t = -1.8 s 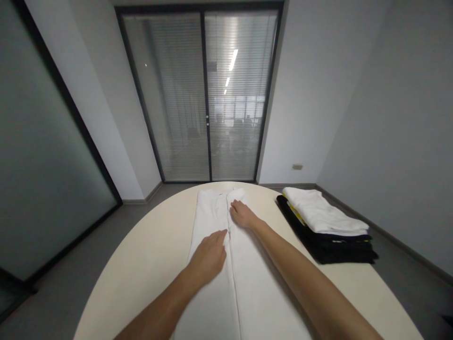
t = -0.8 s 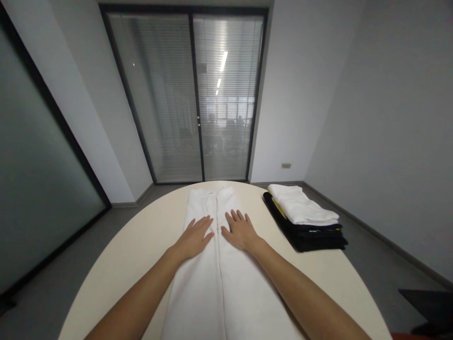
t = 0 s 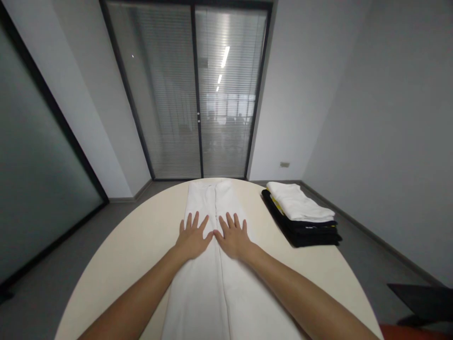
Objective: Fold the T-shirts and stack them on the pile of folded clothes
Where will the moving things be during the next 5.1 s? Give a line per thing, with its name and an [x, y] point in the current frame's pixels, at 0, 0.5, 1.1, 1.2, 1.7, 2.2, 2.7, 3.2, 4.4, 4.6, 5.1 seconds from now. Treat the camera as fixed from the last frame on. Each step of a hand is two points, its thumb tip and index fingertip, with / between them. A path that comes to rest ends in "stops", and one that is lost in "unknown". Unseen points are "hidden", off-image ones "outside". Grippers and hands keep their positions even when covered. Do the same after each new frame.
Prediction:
left hand: [213, 232]/[207, 217] [207, 226]/[206, 215] [203, 220]/[202, 211] [203, 223]/[203, 215] [203, 238]/[204, 224] [204, 238]/[204, 225] [204, 238]/[204, 225] [208, 244]/[212, 241] [221, 265]/[220, 269] [221, 266]/[221, 269] [221, 262]/[223, 267]
right hand: [215, 230]/[220, 216] [216, 229]/[217, 216] [211, 244]/[210, 226] [211, 245]/[210, 227] [220, 331]/[208, 289] outside outside [244, 333]/[236, 321] [244, 266]/[236, 264] [234, 283]/[237, 268] [228, 266]/[226, 259]

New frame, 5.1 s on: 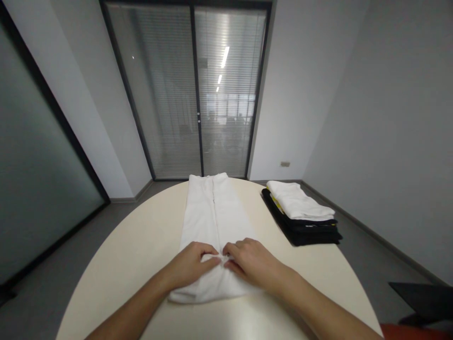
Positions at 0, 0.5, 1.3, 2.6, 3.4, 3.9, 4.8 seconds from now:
white T-shirt: [218, 236] [218, 234] [222, 256] [223, 265] [226, 269] stops
left hand: [221, 260]/[223, 264] [197, 276]/[201, 266] [201, 278]/[201, 283] [194, 264]/[193, 261] [202, 245]/[201, 243] [201, 244]/[199, 246] [193, 227]/[190, 233]
right hand: [228, 263]/[226, 257] [231, 259]/[227, 254] [243, 285]/[239, 273] [233, 262]/[228, 256] [229, 242]/[223, 233] [255, 237]/[251, 237] [253, 223]/[254, 225]

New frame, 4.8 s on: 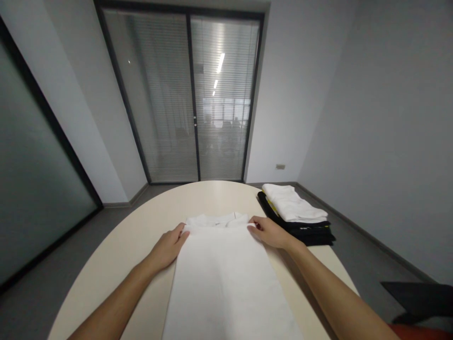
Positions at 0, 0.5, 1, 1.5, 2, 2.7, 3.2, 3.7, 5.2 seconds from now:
white T-shirt: [224, 272] [223, 265] [222, 266] [223, 266] [222, 264] [222, 265] [221, 263] [222, 259] [221, 221]
left hand: [189, 232]/[186, 238] [191, 213]/[189, 214] [191, 215]/[188, 210] [190, 219]/[185, 211] [188, 225]/[189, 219] [202, 237]/[201, 222] [206, 247]/[202, 230] [207, 240]/[204, 225] [191, 237]/[189, 231]
right hand: [249, 227]/[250, 229] [247, 208]/[247, 207] [247, 211]/[246, 206] [246, 211]/[249, 201] [247, 215]/[244, 213] [230, 235]/[225, 220] [231, 299]/[215, 245] [197, 333]/[180, 311] [251, 224]/[254, 220]

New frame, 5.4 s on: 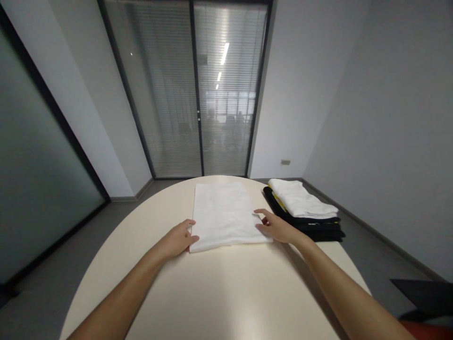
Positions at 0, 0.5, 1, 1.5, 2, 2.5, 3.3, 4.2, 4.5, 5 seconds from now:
white T-shirt: [226, 215] [224, 204] [224, 212] [225, 213] [225, 212] [228, 255] [228, 268] stops
left hand: [198, 237]/[197, 226] [198, 227]/[197, 221] [198, 234]/[195, 230] [217, 251]/[221, 232] [200, 244]/[210, 241] [209, 281]/[208, 285] [206, 236]/[206, 235] [192, 226]/[190, 218] [190, 226]/[186, 225] [196, 226]/[189, 225]
right hand: [256, 224]/[254, 216] [257, 220]/[255, 210] [254, 224]/[250, 212] [234, 256]/[223, 237] [247, 241]/[243, 241] [255, 315]/[249, 312] [241, 286]/[225, 256] [242, 230]/[239, 218] [250, 220]/[250, 212] [250, 219]/[252, 220]

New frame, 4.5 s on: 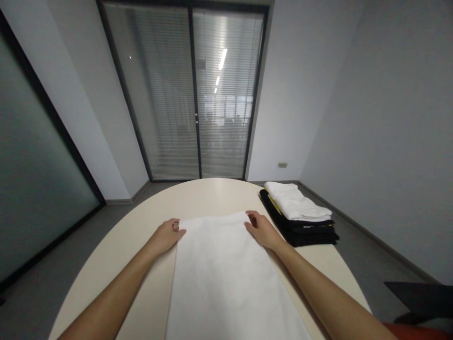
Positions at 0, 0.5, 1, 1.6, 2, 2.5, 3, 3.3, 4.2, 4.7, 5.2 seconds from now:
white T-shirt: [224, 272] [224, 270] [224, 266] [223, 256] [222, 260] [223, 255] [222, 245] stops
left hand: [186, 229]/[182, 228] [192, 229]/[185, 228] [191, 222]/[186, 224] [187, 213]/[188, 210] [179, 229]/[182, 227] [188, 244]/[186, 240] [189, 255]/[193, 244] [187, 259]/[191, 254] [187, 259]/[186, 263] [210, 250]/[207, 225] [206, 239]/[205, 222]
right hand: [246, 222]/[246, 214] [247, 222]/[249, 222] [249, 214]/[253, 210] [252, 207]/[257, 210] [262, 221]/[255, 219] [257, 241]/[260, 234] [262, 250]/[254, 239] [269, 254]/[259, 248] [266, 265]/[260, 254] [233, 244]/[229, 221] [227, 282]/[212, 243]

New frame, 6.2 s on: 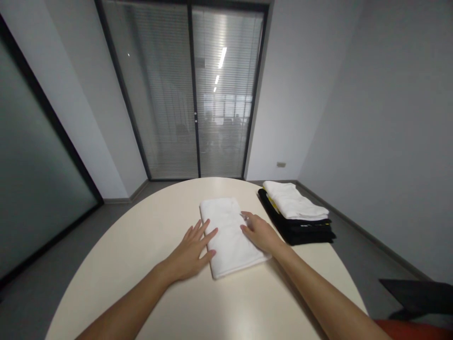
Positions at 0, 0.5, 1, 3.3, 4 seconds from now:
white T-shirt: [229, 236] [230, 236] [232, 237] hidden [302, 198]
left hand: [214, 251]/[217, 230] [214, 252]/[219, 230] [215, 256]/[223, 236] [209, 240]/[208, 226] [209, 236]/[209, 229]
right hand: [244, 225]/[242, 214] [241, 224]/[242, 213] [238, 216]/[243, 216] unknown

